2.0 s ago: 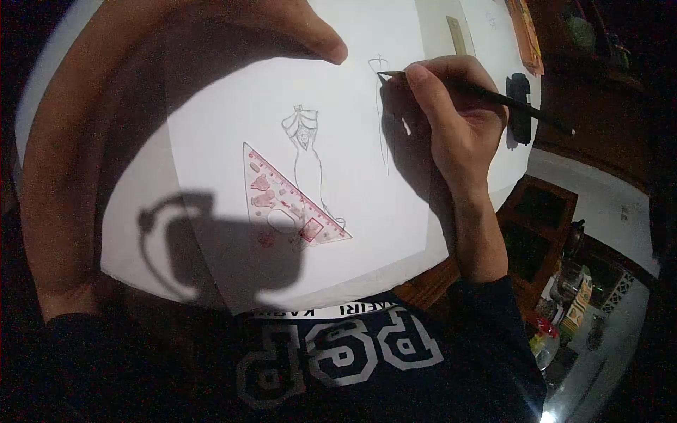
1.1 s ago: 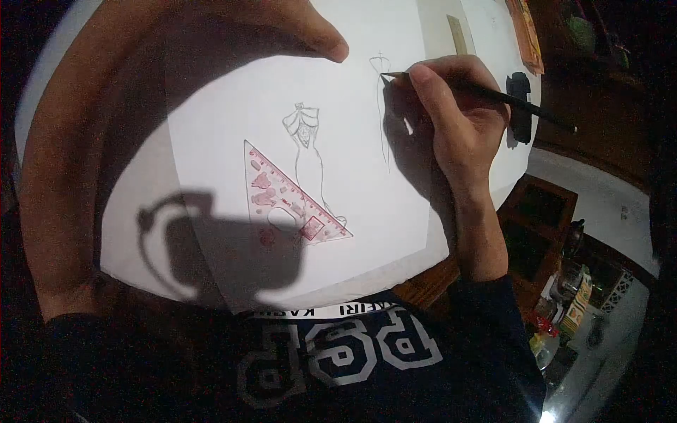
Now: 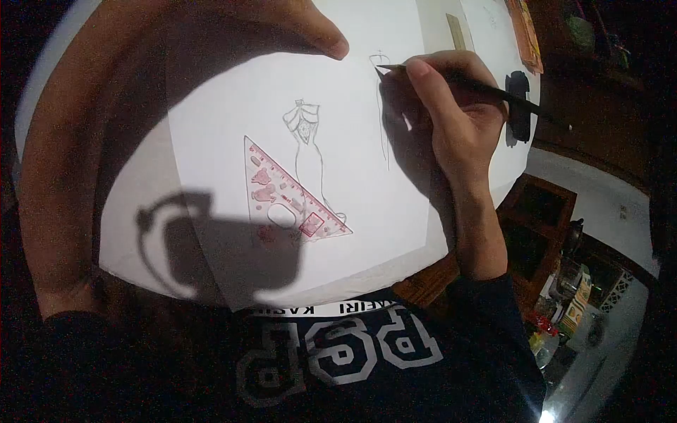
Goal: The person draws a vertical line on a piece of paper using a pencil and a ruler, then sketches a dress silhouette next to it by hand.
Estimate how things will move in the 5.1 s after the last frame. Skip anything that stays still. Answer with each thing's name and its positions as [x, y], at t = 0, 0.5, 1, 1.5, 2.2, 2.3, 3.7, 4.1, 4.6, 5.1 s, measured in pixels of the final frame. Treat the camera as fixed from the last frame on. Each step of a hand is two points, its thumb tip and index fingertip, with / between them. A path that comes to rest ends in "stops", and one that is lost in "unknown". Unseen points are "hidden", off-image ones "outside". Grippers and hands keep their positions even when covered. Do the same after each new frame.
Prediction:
black pencil: [480, 87] [488, 87] [484, 87] [490, 85] [505, 125] [496, 114] [482, 145] [482, 146] [484, 145] [487, 140]
right hand: [412, 67]/[410, 64] [422, 71]/[420, 71] [417, 68]/[417, 72] [424, 72]/[421, 72] [448, 101]/[447, 92] [433, 94]/[433, 91] [416, 129]/[415, 129] [413, 134]/[413, 134] [415, 139]/[416, 141] [417, 137]/[419, 141]

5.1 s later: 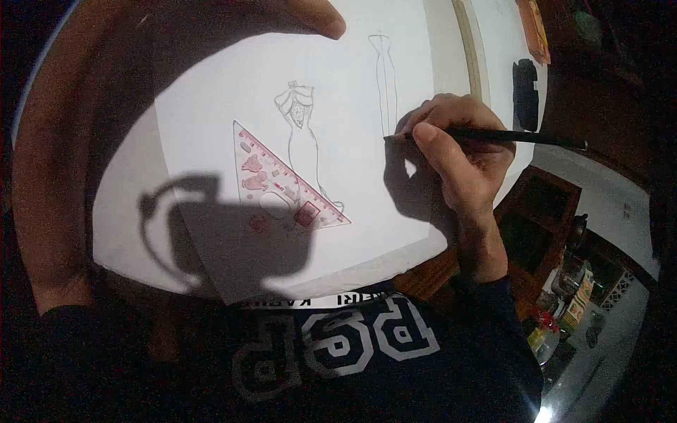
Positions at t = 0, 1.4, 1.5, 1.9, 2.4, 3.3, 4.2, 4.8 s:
black pencil: [491, 135] [488, 118] [487, 109] [494, 162] [481, 198] [486, 199] [469, 152] [439, 144]
left hand: [326, 33]/outside [321, 23]/outside [318, 22]/outside [335, 35]/outside [331, 40]/outside [354, 38]/outside [349, 88]/[315, 11] [349, 83]/[320, 6]
right hand: [418, 131]/[421, 135] [415, 114]/[417, 122] [429, 105]/[431, 111] [436, 143]/[435, 145] [403, 167]/[413, 162] [480, 147]/[487, 137] [420, 110]/[410, 85] [387, 113]/[396, 101]

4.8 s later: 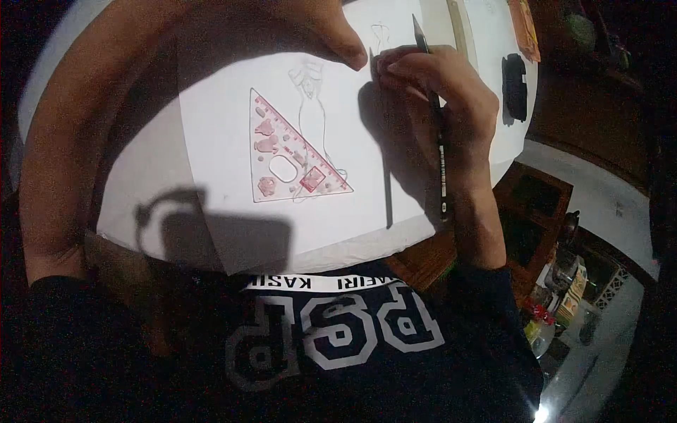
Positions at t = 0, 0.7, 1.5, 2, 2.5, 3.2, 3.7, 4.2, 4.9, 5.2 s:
black pencil: [438, 114] [438, 133] [439, 146] [437, 159] [502, 142] [474, 96] [465, 120] [456, 145] [507, 161] [511, 84]
small white eraser: hidden hidden hidden hidden [446, 95] [394, 56] [391, 99] [440, 105] [472, 111] hidden
right hand: [389, 86]/[398, 73] [389, 108]/[397, 96] [388, 128]/[401, 118] [388, 138]/[399, 125] [463, 114]/[467, 98] [407, 76]/[409, 55] [410, 119]/[413, 108] [406, 175]/[409, 167] [480, 115]/[483, 102] [476, 71]/[453, 47]

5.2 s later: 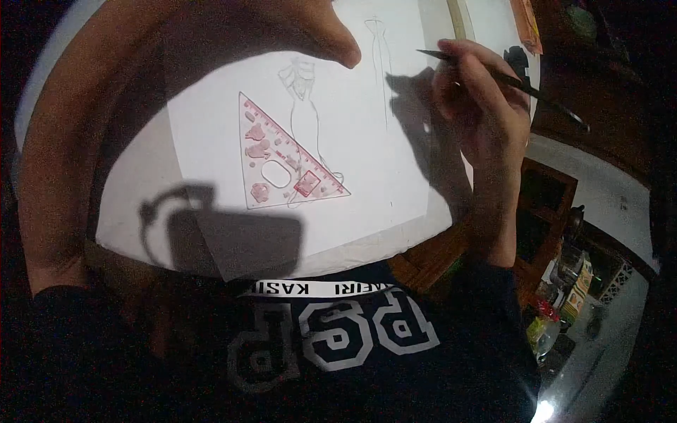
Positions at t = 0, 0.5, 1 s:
black pencil: [512, 81] [482, 79] [477, 69]
right hand: [474, 68]/[448, 43] [410, 67]/[414, 67] [413, 62]/[411, 60]

